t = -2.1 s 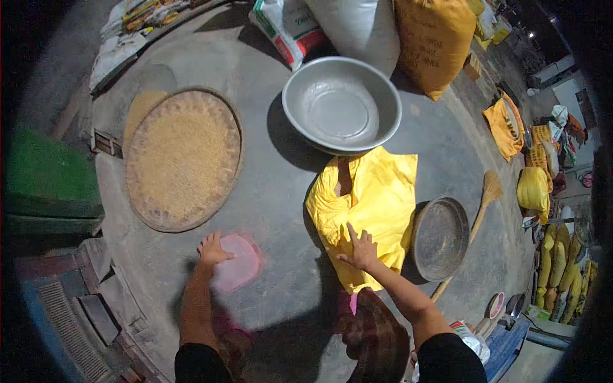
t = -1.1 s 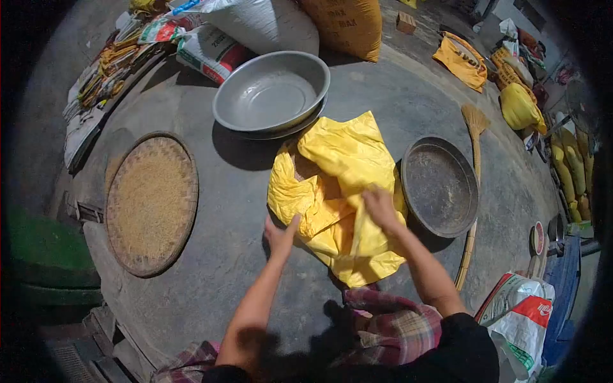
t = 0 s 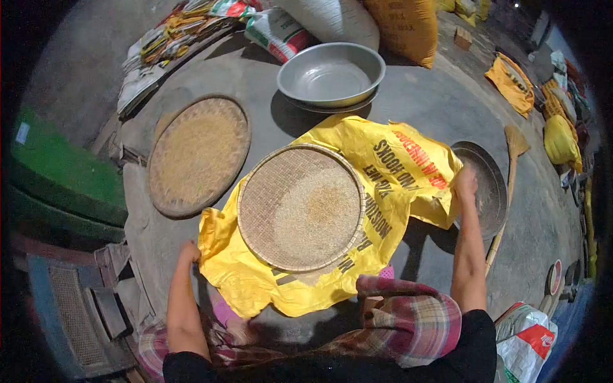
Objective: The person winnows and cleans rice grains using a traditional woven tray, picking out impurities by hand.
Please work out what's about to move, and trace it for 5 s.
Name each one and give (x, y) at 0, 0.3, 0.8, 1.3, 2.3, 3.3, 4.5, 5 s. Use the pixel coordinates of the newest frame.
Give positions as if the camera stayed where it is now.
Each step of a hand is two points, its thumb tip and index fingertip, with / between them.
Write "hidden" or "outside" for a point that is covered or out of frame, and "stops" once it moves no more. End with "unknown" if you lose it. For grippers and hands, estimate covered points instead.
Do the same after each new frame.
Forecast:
yellow printed sack: (369, 215) (372, 219) (351, 221) (378, 218) (375, 196) (308, 232) (309, 223) (309, 223)
round woven sieve tray with white rice: (301, 208) (301, 208) (301, 208) (301, 208) (301, 208) (301, 208) (301, 225) (293, 224)
dark round metal pan: (482, 190) (482, 190) (482, 190) (482, 190) (518, 177) (429, 179) stops
left hand: (204, 252)/(200, 247) (261, 242)/(249, 226) (319, 298)/(320, 276) (379, 201)/(375, 185) (421, 253)/(429, 235) (243, 299)/(248, 288) (261, 269)/(259, 263) (264, 275)/(272, 280)
right hand: (458, 170)/(461, 165) (391, 188)/(388, 166) (404, 234)/(410, 217) (422, 194)/(431, 186) (509, 230)/(509, 231) (406, 247)/(414, 244) (362, 211)/(362, 215) (357, 203)/(357, 203)

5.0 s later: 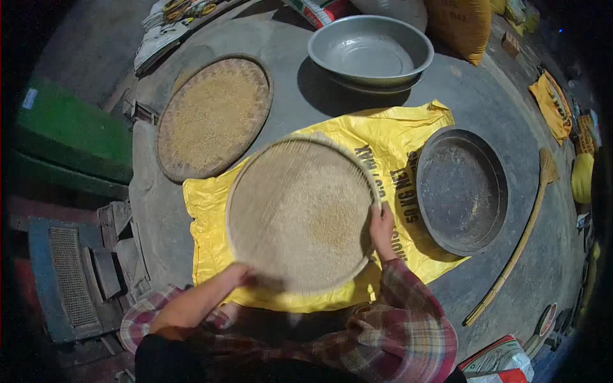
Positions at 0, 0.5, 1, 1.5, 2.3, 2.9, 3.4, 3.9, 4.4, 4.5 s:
round woven sieve tray with white rice: (303, 214) (324, 227) (308, 216) (316, 229) (302, 216) (306, 226) (323, 217) (304, 217) (303, 228) (308, 214)
left hand: (264, 263)/(271, 268) (277, 291)/(279, 288) (264, 277)/(272, 282) (270, 285)/(276, 280) (251, 269)/(264, 280) (255, 281)/(266, 280) (271, 280)/(271, 269) (262, 278)/(267, 275) (265, 274)/(272, 271) (264, 274)/(271, 279)
right hand: (379, 203)/(379, 202) (396, 206)/(395, 207) (383, 202)/(383, 203) (391, 210)/(390, 212) (380, 207)/(381, 210) (386, 210)/(386, 210) (395, 207)/(393, 210) (384, 210)/(385, 211) (388, 215)/(389, 213) (384, 209)/(387, 207)

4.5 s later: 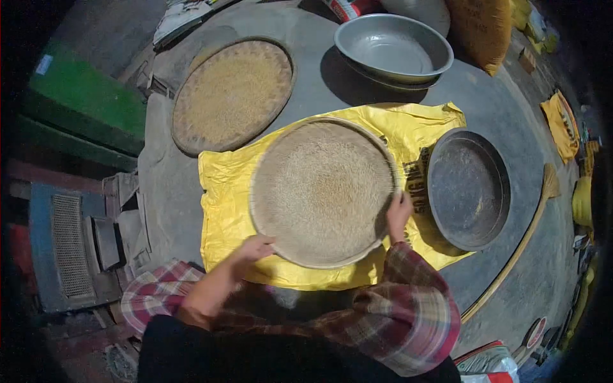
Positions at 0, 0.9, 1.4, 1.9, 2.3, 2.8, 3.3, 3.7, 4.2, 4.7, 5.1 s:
yellow printed sack: (331, 193) (331, 193) (331, 193) (331, 193) (331, 193) (331, 193) (331, 193) (331, 193) (338, 190) (344, 190) (380, 181)
round woven sieve tray with white rice: (325, 192) (321, 190) (330, 209) (330, 189) (336, 204) (317, 194) (334, 205) (331, 201) (336, 205) stops
left hand: (278, 247)/(283, 253) (276, 249)/(280, 240) (277, 258)/(282, 253) (278, 249)/(282, 244) (282, 255)/(289, 245) (269, 253)/(274, 254) (281, 256)/(286, 251) (262, 200)/(259, 205) (307, 126)/(311, 117) (308, 126)/(317, 120) (296, 122)/(303, 115)
right hand: (396, 196)/(398, 194) (397, 196)/(398, 197) (401, 206)/(401, 207) (402, 196)/(402, 197) (405, 198)/(405, 199) (395, 196)/(396, 194) (405, 205)/(405, 205) (397, 211)/(396, 214) (393, 220)/(391, 224) (398, 230)/(391, 230) (396, 226)/(390, 226)

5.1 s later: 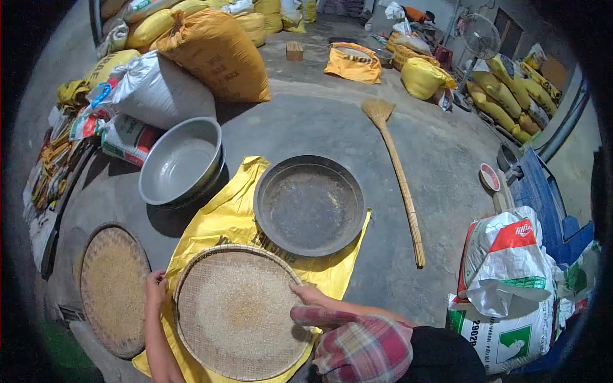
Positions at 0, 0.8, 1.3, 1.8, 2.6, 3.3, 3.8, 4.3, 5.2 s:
yellow printed sack: (257, 263) (242, 306) stops
round woven sieve tray with white rice: (242, 312) (231, 292) (247, 305) stops
left hand: (165, 282)/(165, 273) (197, 336)/(190, 331) (227, 355)/(219, 351) (241, 333)/(229, 327) (240, 314)/(233, 305) (252, 327)/(247, 322) (251, 323)/(254, 318) (254, 329)/(258, 327) outside
right hand: (287, 284)/(287, 287) (276, 263)/(273, 269) (287, 265)/(289, 268) (276, 294)/(270, 288) (246, 301)/(238, 295) (242, 291)/(243, 288) (246, 289)/(249, 295) (302, 206)/(303, 213) (260, 295)/(255, 291)

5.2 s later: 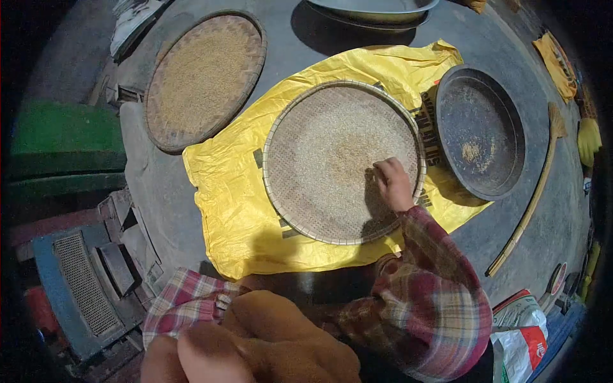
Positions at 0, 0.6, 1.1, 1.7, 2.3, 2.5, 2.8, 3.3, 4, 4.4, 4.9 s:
right hand: (382, 171)/(381, 163) (362, 161)/(358, 150) (364, 173)/(366, 163) (368, 167)/(368, 162) (366, 166)/(367, 163) (365, 170)/(368, 168) (370, 169)/(370, 167) (370, 160)/(371, 159) (365, 169)/(367, 164) (366, 158)/(369, 156) (372, 141)/(373, 139)

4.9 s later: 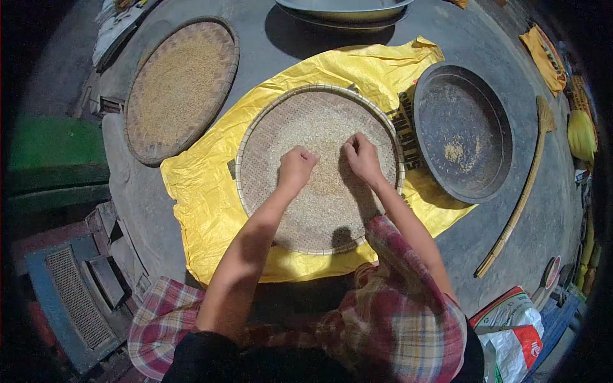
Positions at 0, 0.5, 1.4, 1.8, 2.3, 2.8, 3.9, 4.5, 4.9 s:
left hand: (313, 158)/(307, 159) (320, 158)/(314, 156) (315, 167)/(308, 166) (322, 169)/(316, 167) (315, 177)/(313, 171) (321, 182)/(316, 177) (321, 180)/(318, 178) (326, 178)/(325, 175) (323, 176)/(322, 172)
right hand: (346, 148)/(348, 145) (347, 149)/(350, 149) (333, 164)/(335, 160) (334, 170)/(337, 168) (340, 160)/(341, 159) (337, 177)/(340, 174) (346, 176)/(348, 174) (344, 168)/(346, 165) (355, 177)/(356, 178)

